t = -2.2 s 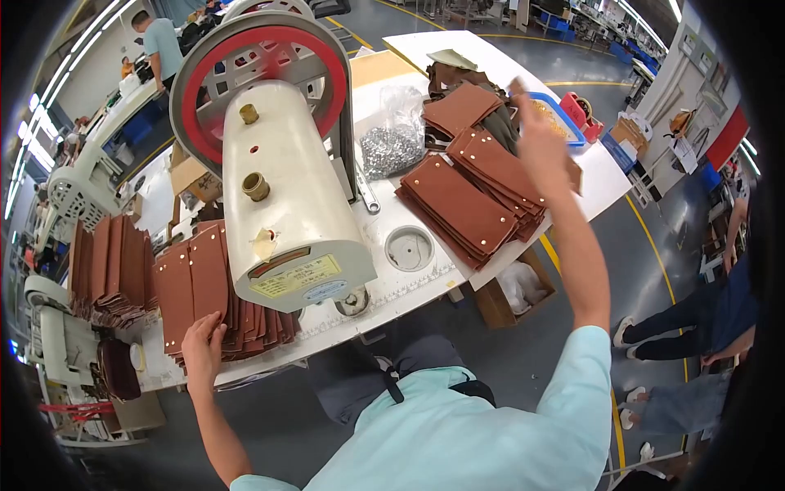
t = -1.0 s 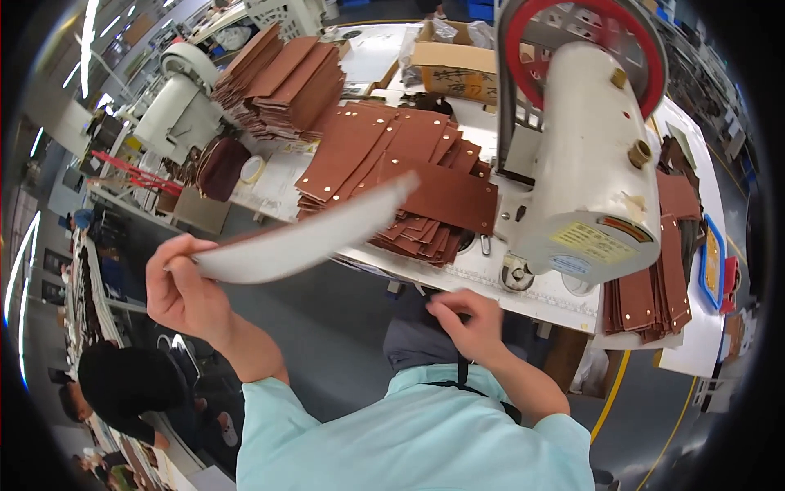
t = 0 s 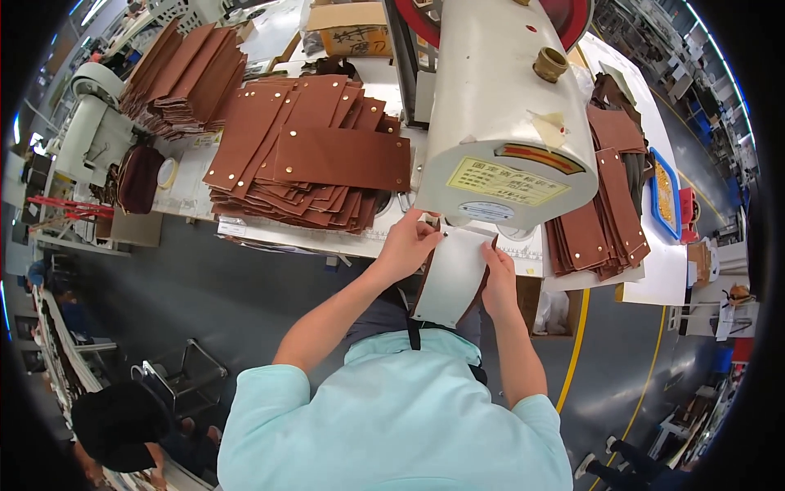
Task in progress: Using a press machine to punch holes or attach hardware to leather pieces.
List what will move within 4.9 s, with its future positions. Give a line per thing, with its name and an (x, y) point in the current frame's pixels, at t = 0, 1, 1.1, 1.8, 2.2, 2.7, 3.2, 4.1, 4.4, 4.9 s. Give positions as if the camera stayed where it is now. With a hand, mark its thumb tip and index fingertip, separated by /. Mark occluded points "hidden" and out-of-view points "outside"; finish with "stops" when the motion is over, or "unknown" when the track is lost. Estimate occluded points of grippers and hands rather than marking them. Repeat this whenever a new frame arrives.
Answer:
brown leather panel with studs: (451, 276) (445, 267) (444, 266) (451, 268) (437, 278) (427, 273) (431, 265) (444, 267) (449, 270) (657, 199)
left hand: (439, 233)/(438, 222) (430, 233)/(434, 221) (432, 233)/(438, 219) (434, 228)/(440, 214) (369, 270)/(367, 242) (435, 239)/(437, 222) (435, 233)/(434, 213) (436, 227)/(442, 214) (438, 230)/(443, 212) (353, 190)/(363, 162)
right hand: (486, 244)/(471, 242) (455, 234)/(454, 229) (448, 228)/(452, 215) (464, 253)/(464, 244) (489, 264)/(488, 255) (449, 229)/(451, 203) (467, 249)/(466, 228) (456, 233)/(459, 214) (468, 271)/(468, 264) (644, 225)/(649, 203)

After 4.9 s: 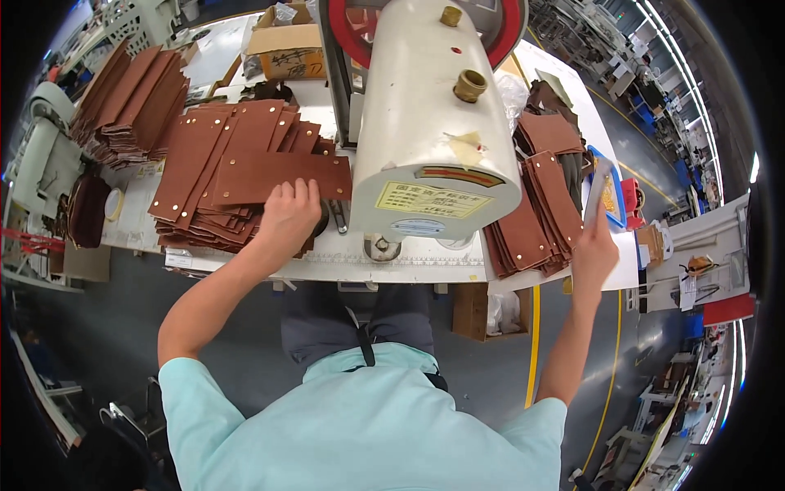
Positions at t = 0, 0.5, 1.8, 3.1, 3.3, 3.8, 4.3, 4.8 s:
brown leather panel with studs: (597, 196) (561, 206) stops
brown leather panel with studs: (282, 177) (159, 244) (393, 287) (388, 282) (388, 282) (390, 293) (361, 294) (371, 285)
left hand: (295, 214)/(304, 185) (122, 289)/(107, 265) (377, 247)/(380, 242) (377, 253)/(385, 240) (372, 252)/(379, 240) (347, 264)/(342, 239) (315, 309)/(320, 301) (376, 262)/(380, 240)
right hand: (587, 222)/(590, 201) (396, 291)/(395, 279) (424, 250)/(410, 249) (395, 245)/(396, 229) (398, 249)/(399, 236) (434, 309)/(427, 293) (396, 248)/(396, 229) (388, 247)/(389, 221)

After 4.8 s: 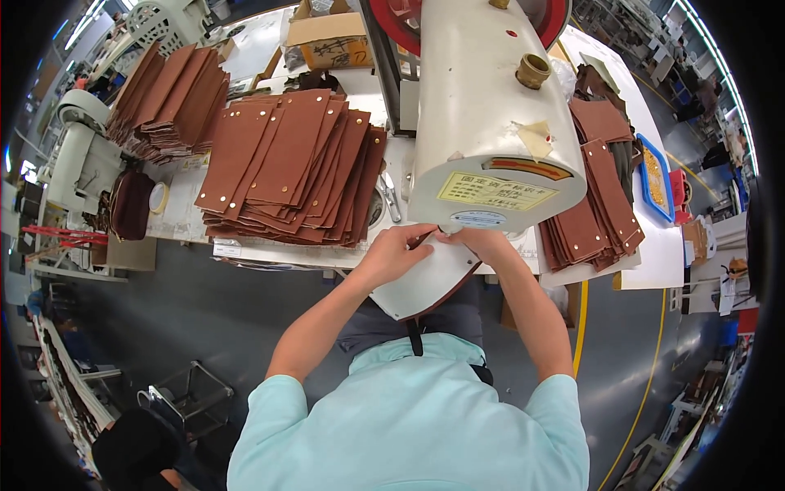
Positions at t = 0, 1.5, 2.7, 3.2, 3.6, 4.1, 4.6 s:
brown leather panel with studs: (423, 275) (440, 266) (483, 306) (595, 177) (581, 216) stops
brown leather panel with studs: (287, 146) (287, 146) (287, 146) (287, 146) (287, 146) (294, 134) (274, 336)
left hand: (428, 252)/(432, 229) (425, 235)/(427, 224) (357, 316)/(361, 316) (323, 233)/(319, 222) (300, 201)/(282, 182) (283, 178)/(281, 179) (230, 359)/(228, 354)
right hand: (441, 236)/(441, 210) (451, 236)/(450, 219) (551, 301)/(545, 294) (578, 222)/(574, 207) (549, 250)/(548, 240) (441, 296)/(437, 292) (349, 346)/(324, 332)

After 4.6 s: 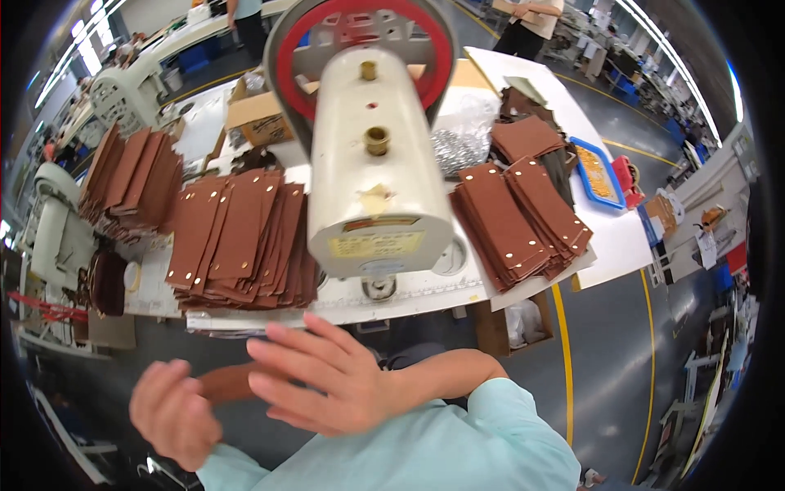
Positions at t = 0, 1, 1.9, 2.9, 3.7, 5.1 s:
brown leather panel with studs: (227, 383) (397, 314) (393, 313) (386, 316) (396, 322) (372, 326)
left hand: (198, 403)/(195, 397) (378, 284)/(379, 280) (372, 287)/(375, 279) (368, 291)/(371, 278) (357, 297)/(358, 275) (365, 309)/(363, 288)
right hand: (290, 389)/(263, 377) (419, 278)/(409, 277) (419, 281)/(408, 279) (385, 282)/(385, 267) (425, 323)/(425, 315) (404, 305)/(404, 299)

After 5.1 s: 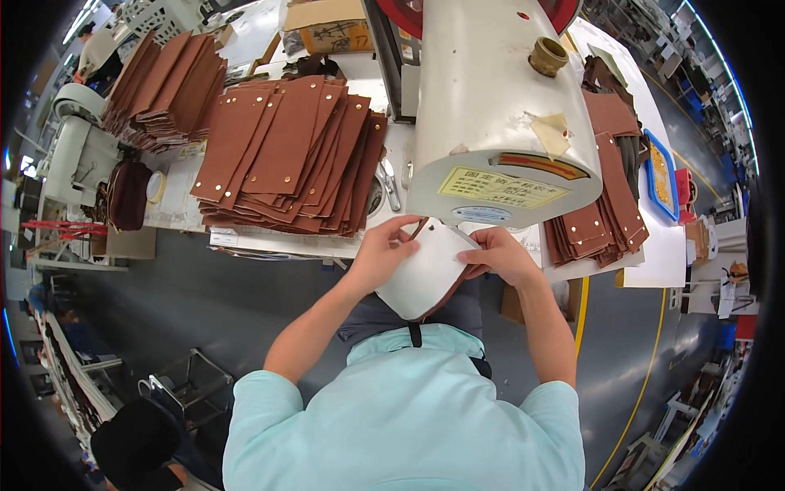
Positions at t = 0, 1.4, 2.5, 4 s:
brown leather panel with studs: (424, 270) (480, 297) (620, 191) (620, 191)
brown leather panel with studs: (283, 136) (283, 136) (232, 247) (444, 262)
left hand: (418, 249)/(420, 225) (356, 217)/(352, 206) (98, 321)/(97, 294) (434, 223)/(431, 212)
right hand: (461, 254)/(460, 247) (508, 303)/(508, 295) (418, 368)/(413, 355) (479, 230)/(470, 232)

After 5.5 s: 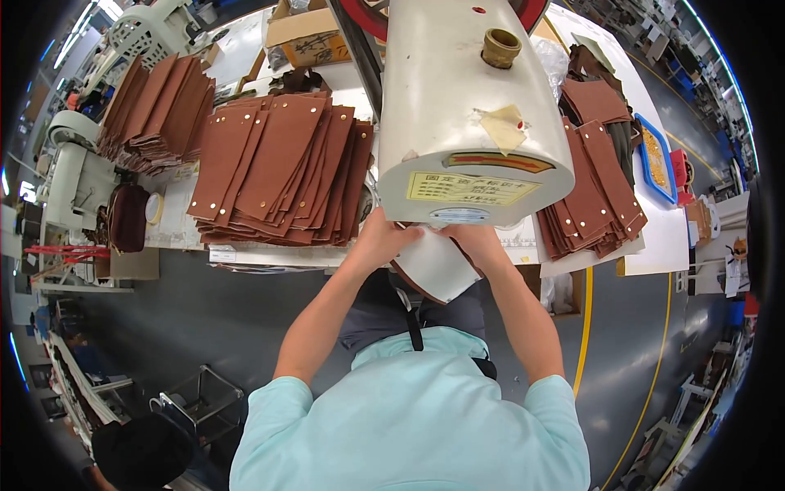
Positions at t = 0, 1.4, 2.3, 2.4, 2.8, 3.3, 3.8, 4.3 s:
brown leather panel with studs: (435, 264) (413, 279) (423, 274) (417, 256) (423, 261) (423, 259) (421, 261) (595, 212)
left hand: (419, 230)/(419, 211) (417, 245)/(429, 222) (402, 272)/(402, 258) (402, 255)/(402, 241) (420, 225)/(419, 211) (419, 224)/(416, 204) (410, 225)/(411, 218) (222, 197)/(204, 178)
right hand: (437, 228)/(438, 211) (437, 225)/(437, 205) (444, 241)/(441, 235) (440, 230)/(438, 222) (438, 225)/(440, 213) (439, 226)/(441, 209) (447, 269)/(446, 257) (623, 231)/(617, 208)

